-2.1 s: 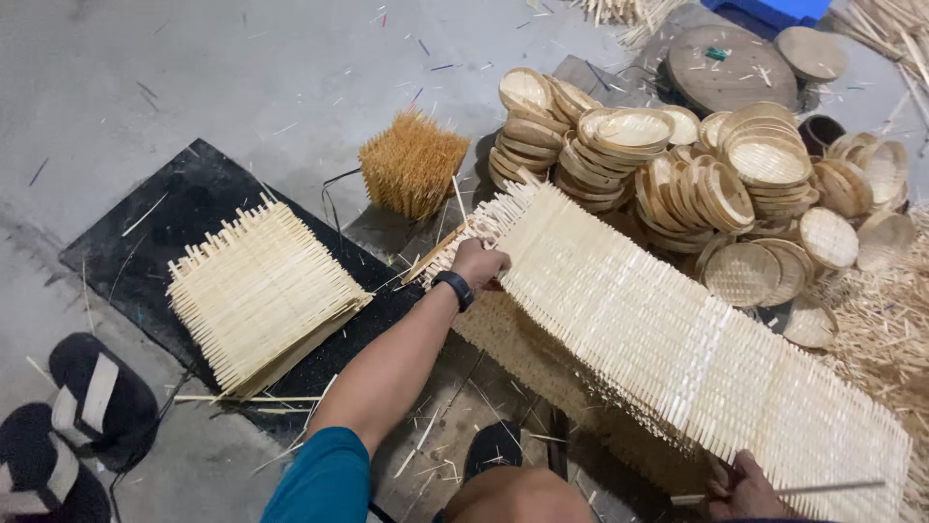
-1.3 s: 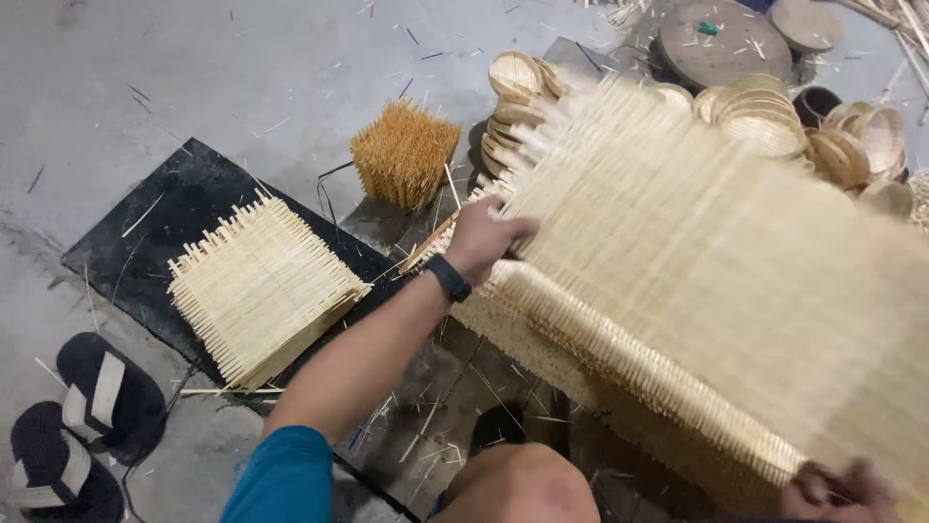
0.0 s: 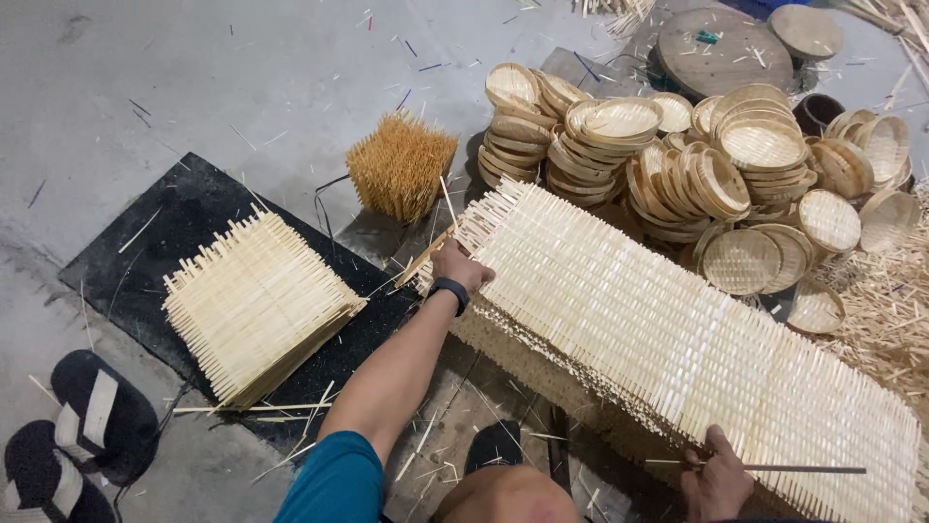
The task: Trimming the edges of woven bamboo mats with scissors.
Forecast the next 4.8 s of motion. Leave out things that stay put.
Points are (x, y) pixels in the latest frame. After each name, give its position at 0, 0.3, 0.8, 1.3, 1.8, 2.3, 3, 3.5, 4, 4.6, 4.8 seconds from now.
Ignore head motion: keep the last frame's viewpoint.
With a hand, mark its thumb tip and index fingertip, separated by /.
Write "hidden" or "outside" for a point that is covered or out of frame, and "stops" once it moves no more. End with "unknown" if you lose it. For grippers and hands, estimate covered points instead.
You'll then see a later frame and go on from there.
long woven bamboo mat: (682, 349) (681, 349) (682, 343) (678, 340) (667, 339) (678, 350) (675, 350) (672, 350) (664, 353) (670, 363) (667, 366)
thin bamboo measuring stick: (758, 466) (755, 466) (742, 435) (533, 279) (527, 306) (530, 310) (526, 294) (525, 299) (513, 302) (510, 315) (508, 317)
large black scissors: (559, 458) (559, 458) (559, 458) (559, 458) (559, 458) (559, 519) (580, 406) (569, 401) (571, 397) (586, 384) (589, 386)
left hand: (492, 276)/(463, 256) (496, 264)/(451, 234) (519, 272)/(509, 273) (526, 283)/(526, 287) (525, 285)/(522, 288) (532, 285)/(524, 292) (524, 276)/(522, 278) (524, 285)/(521, 287) (542, 316)/(539, 318) (539, 324)/(537, 326) (538, 326)/(535, 327)
right hand: (718, 427)/(710, 433) (719, 428)/(713, 433) (715, 439)/(698, 458) (562, 303)/(556, 292) (563, 366)/(570, 365) outside (550, 409)/(526, 411) (541, 405)/(531, 422) (541, 402)/(524, 422) (546, 386)/(533, 416) (553, 386)/(536, 415)

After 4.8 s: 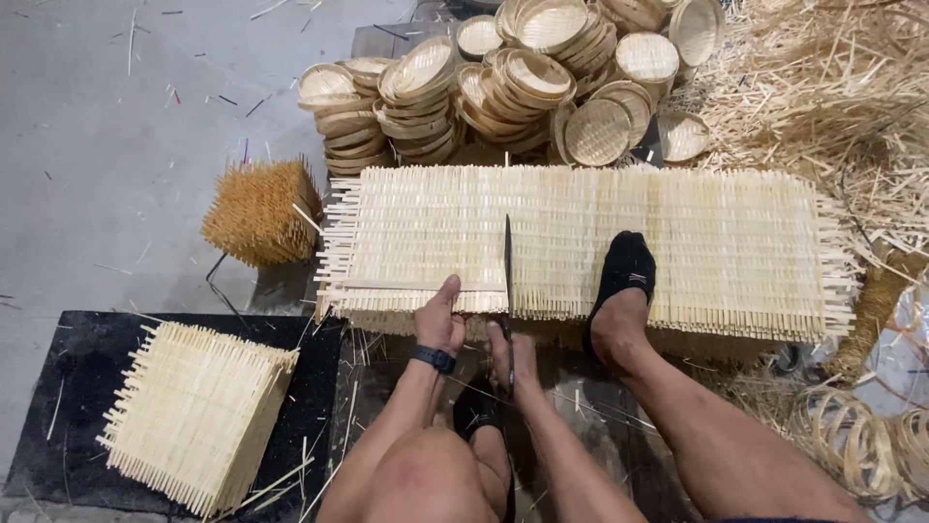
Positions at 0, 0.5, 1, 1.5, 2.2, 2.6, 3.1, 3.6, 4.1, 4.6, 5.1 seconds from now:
long woven bamboo mat: (584, 247) (582, 245) (583, 242) (580, 238) (581, 239) (584, 242) (591, 244) (655, 246) stops
thin bamboo measuring stick: (425, 286) (428, 286) (427, 292) (429, 290) (426, 292) (424, 290) (426, 295) (426, 292) (345, 309) (347, 317) (480, 263)
large black scissors: (508, 305) (509, 327) (511, 283) (513, 283) (512, 264) (516, 273) (516, 244) (514, 229) (503, 271) (340, 339) (483, 283)
square woven bamboo piece: hidden hidden hidden hidden hidden hidden hidden (425, 245) (336, 255) (297, 305) (207, 392)
left hand: (454, 278)/(456, 281) (450, 279)/(454, 277) (451, 281)/(455, 281) (453, 279)/(458, 276) (454, 280)/(459, 277) (450, 277)/(455, 275) (454, 281)/(461, 276) (451, 279)/(455, 271) (385, 305)/(380, 290) (323, 375)/(316, 361) (195, 439)/(179, 440)
right hand: (492, 322)/(492, 355) (497, 353)/(489, 367) (500, 316)/(504, 322) (505, 329)/(509, 329) (503, 299)/(507, 306) (502, 309)/(498, 316) (505, 278)/(511, 288) (501, 244)/(495, 262) (486, 310)/(506, 316) (424, 335)/(416, 342) (502, 325)/(510, 314)

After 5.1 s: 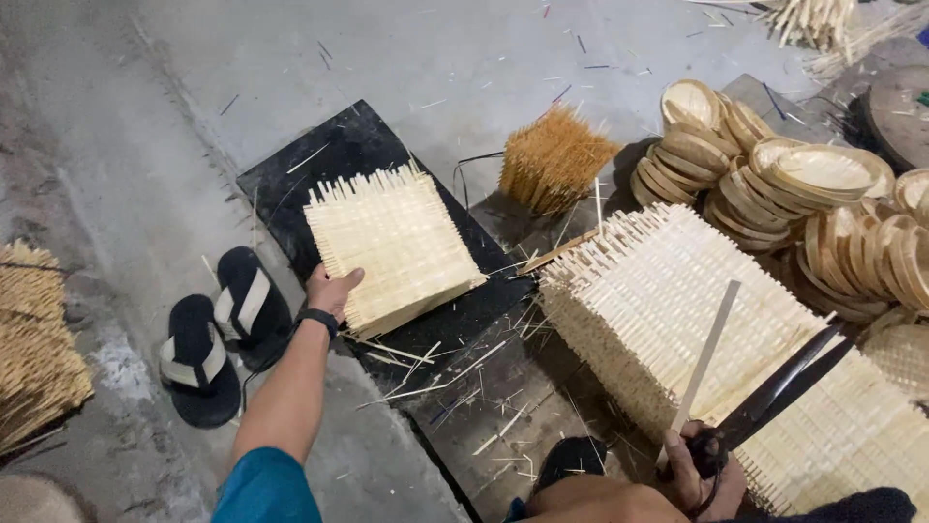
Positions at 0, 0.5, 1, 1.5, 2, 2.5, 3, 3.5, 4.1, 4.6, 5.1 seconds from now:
long woven bamboo mat: (856, 436) (856, 436) outside outside (808, 413) (782, 416) (772, 421) (771, 409) (750, 388) (749, 399) (733, 395)
thin bamboo measuring stick: (700, 370) (850, 376) outside outside outside (720, 373) (723, 361) (818, 416) (813, 403) (882, 473) (882, 473)
large black scissors: (748, 414) (885, 456) outside outside outside (727, 369) (721, 366) outside (677, 471) (662, 474) (667, 485)
left hand: (361, 272)/(348, 260) (432, 269)/(393, 241) (744, 390)/(713, 355) outside (623, 322)/(613, 283) (609, 345)/(613, 312) (620, 342)/(614, 317) (636, 324)/(634, 302) (628, 309)/(620, 281) (649, 391)/(630, 393) (658, 404)/(659, 403)
right hand: (671, 435)/(683, 432) (760, 453)/(775, 453) outside outside outside (708, 418)/(707, 412) (720, 411)/(727, 413) outside (657, 480)/(634, 498) (639, 476)/(626, 489) (638, 496)/(628, 498)

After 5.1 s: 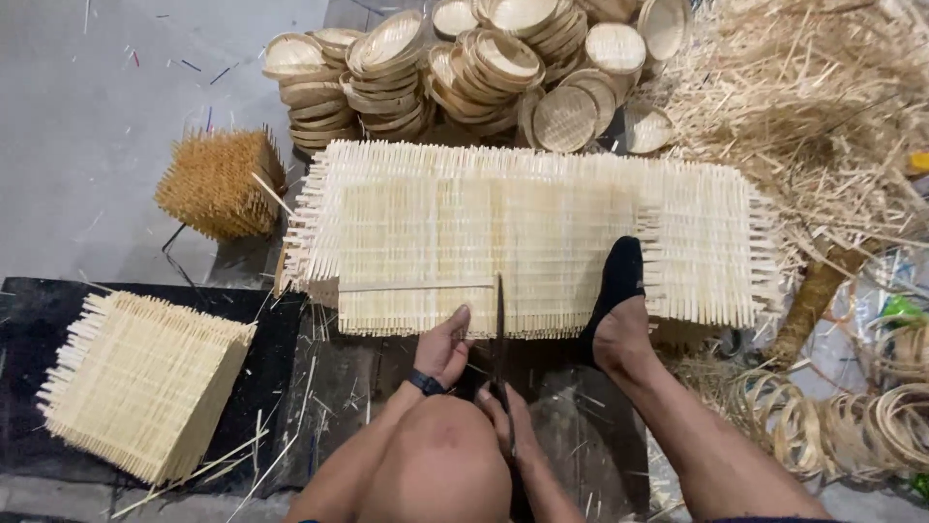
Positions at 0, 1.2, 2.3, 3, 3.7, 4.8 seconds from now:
long woven bamboo mat: (496, 257) (503, 253) (504, 262) (512, 270) (608, 277) (608, 277)
thin bamboo measuring stick: (417, 285) (417, 285) (417, 285) (417, 285) (417, 285) (489, 272)
large black scissors: (501, 363) (500, 321) (516, 320) (516, 280) (513, 262) (521, 411)
square woven bamboo piece: hidden hidden hidden hidden (427, 284) (560, 276)
left hand: (462, 309)/(465, 306) (462, 310)/(470, 304) (457, 307)/(467, 297) (464, 317)/(473, 311) (465, 317)/(476, 307) (507, 340)/(508, 318)
right hand: (486, 391)/(486, 398) (483, 348)/(488, 361) (503, 340)/(487, 349) (509, 302)/(499, 312) (509, 276)/(498, 286) (534, 322)/(561, 305)

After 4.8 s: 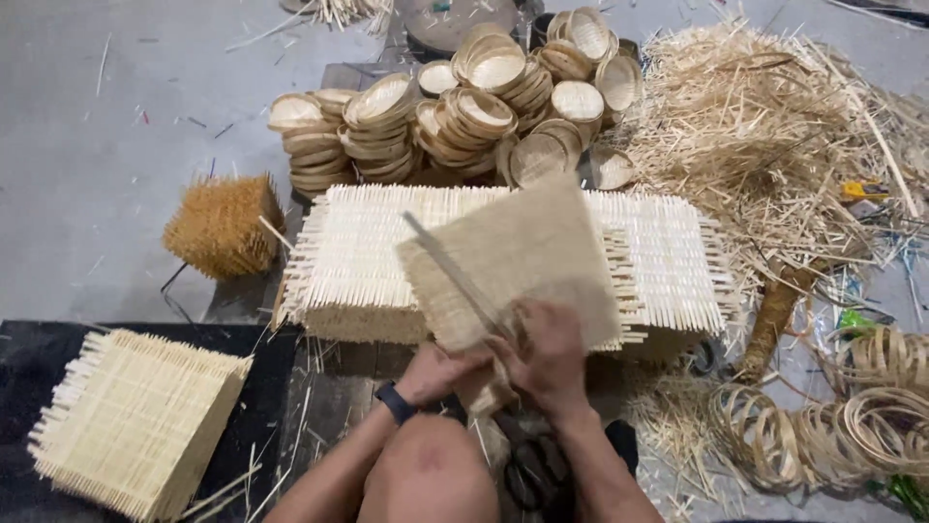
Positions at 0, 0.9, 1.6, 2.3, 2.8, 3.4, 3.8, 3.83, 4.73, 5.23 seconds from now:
long woven bamboo mat: (584, 288) (564, 289) (537, 283) (112, 440) (148, 423) hidden hidden hidden hidden hidden
thin bamboo measuring stick: (457, 276) (614, 336) (582, 324) (526, 342) (493, 353) (532, 357) (528, 355) (529, 356) (605, 322) (618, 319)
square woven bamboo piece: (511, 269) (549, 271) (512, 271) (70, 449) (114, 422) (121, 441) stops
long woven bamboo mat: (508, 259) (508, 259) (508, 259) (508, 259) (508, 259) (508, 259) (533, 269) (533, 268) (553, 257) (529, 263)
left hand: (484, 358)/(485, 339) (471, 256)/(462, 258) (485, 293)/(462, 282) (162, 439)/(171, 435) (205, 418)/(228, 418) (333, 309)/(309, 312) (329, 292)/(311, 293) (328, 287)/(308, 288) (340, 294)/(322, 290) (336, 310)/(316, 310)
right hand: (505, 332)/(527, 315) (569, 347)/(571, 354) (545, 336)/(553, 360) unknown

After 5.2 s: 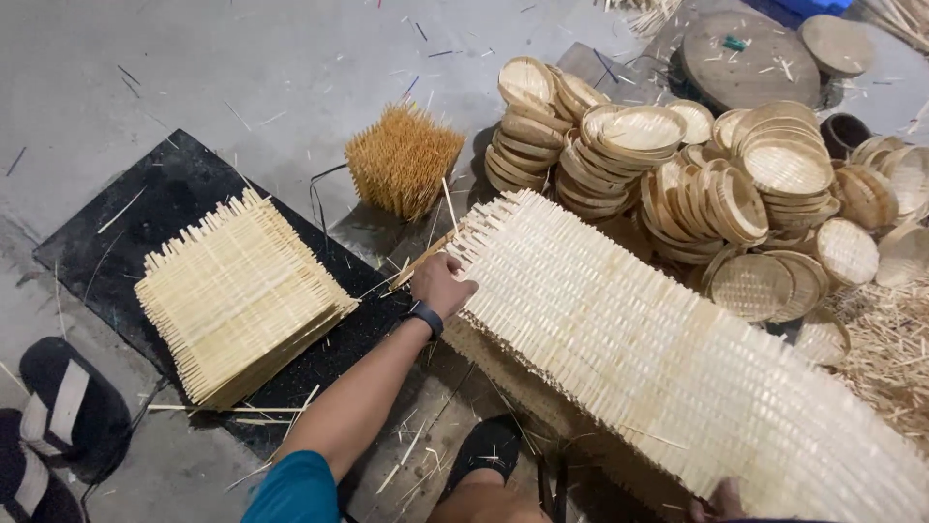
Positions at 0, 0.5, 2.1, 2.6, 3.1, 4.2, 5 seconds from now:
thin bamboo measuring stick: outside (775, 512) hidden hidden (752, 510) (540, 310) (511, 311)
long woven bamboo mat: (690, 370) (692, 371) (721, 340) (730, 330) (694, 370) (675, 369) (669, 376)
left hand: (473, 284)/(455, 270) (462, 277)/(451, 268) (616, 240)/(595, 199) (511, 266)/(495, 262) (486, 284)/(461, 270) (515, 302)/(517, 300) (511, 299)/(503, 300)

